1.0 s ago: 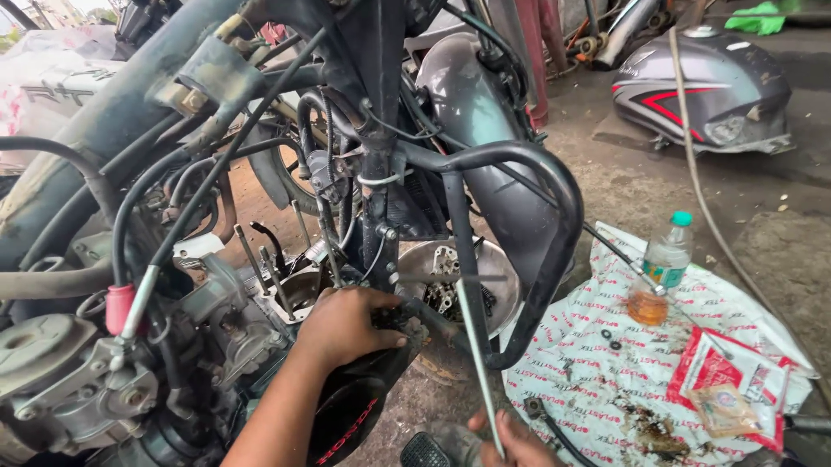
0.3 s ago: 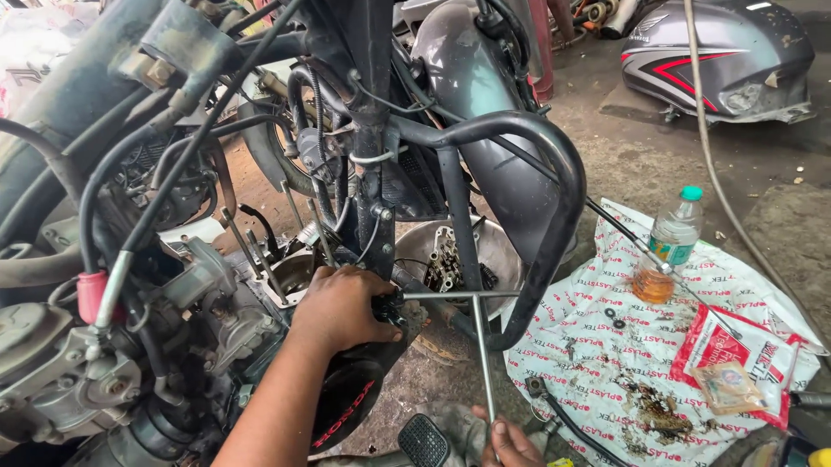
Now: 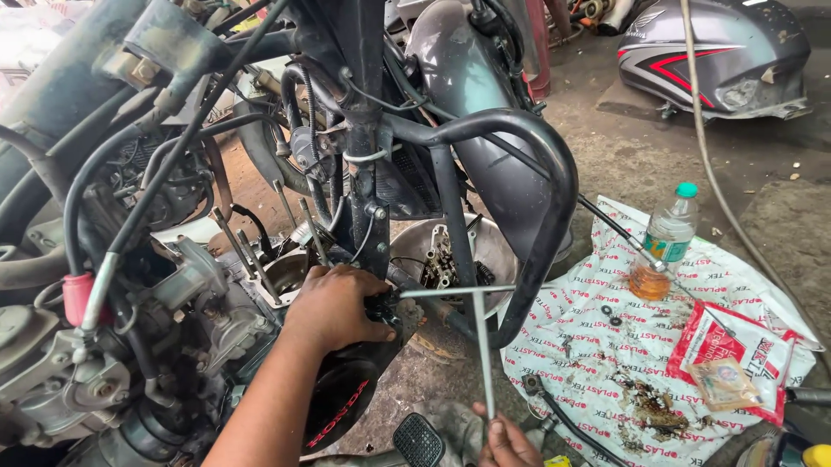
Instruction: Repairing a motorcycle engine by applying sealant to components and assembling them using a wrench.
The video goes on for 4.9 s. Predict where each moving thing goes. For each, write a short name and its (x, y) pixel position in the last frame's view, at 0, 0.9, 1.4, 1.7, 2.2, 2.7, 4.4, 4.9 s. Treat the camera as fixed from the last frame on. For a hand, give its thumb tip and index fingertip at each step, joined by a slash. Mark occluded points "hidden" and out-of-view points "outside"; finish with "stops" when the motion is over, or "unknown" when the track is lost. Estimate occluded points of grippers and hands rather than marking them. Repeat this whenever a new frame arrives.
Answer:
metal T-handle wrench: (484, 344) (435, 352) (464, 346) (461, 343) (456, 338) (486, 343) (451, 388) (567, 406)
left hand: (388, 343)/(386, 287) (387, 341)/(385, 287) (386, 339)/(383, 285) (382, 345)/(382, 280) (381, 343)/(383, 285) (380, 344)/(386, 284) outside outside
right hand: (495, 430)/(479, 412) (487, 430)/(481, 405) (473, 438)/(463, 411) unknown

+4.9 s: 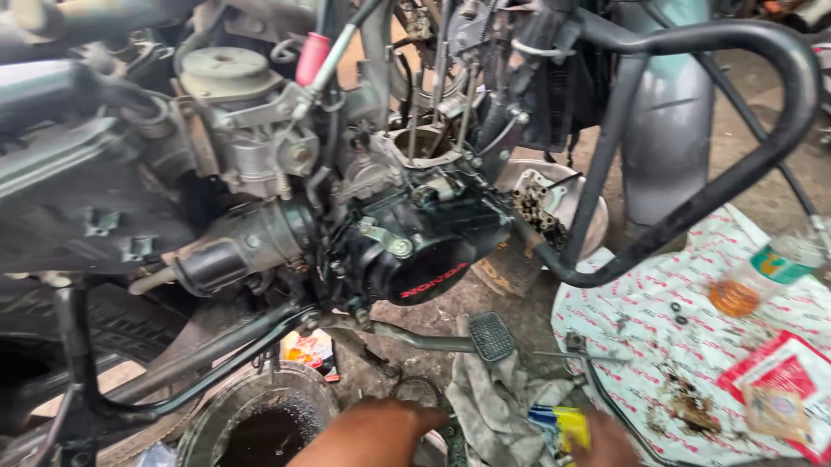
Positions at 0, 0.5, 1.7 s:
grey cloth rag: (497, 410) hidden (468, 169)
left hand: (412, 463)/(443, 415) (536, 347)/(543, 317) (487, 285)/(474, 232)
right hand: (569, 437)/(584, 405) (645, 322)/(647, 303) (437, 170)/(448, 168)

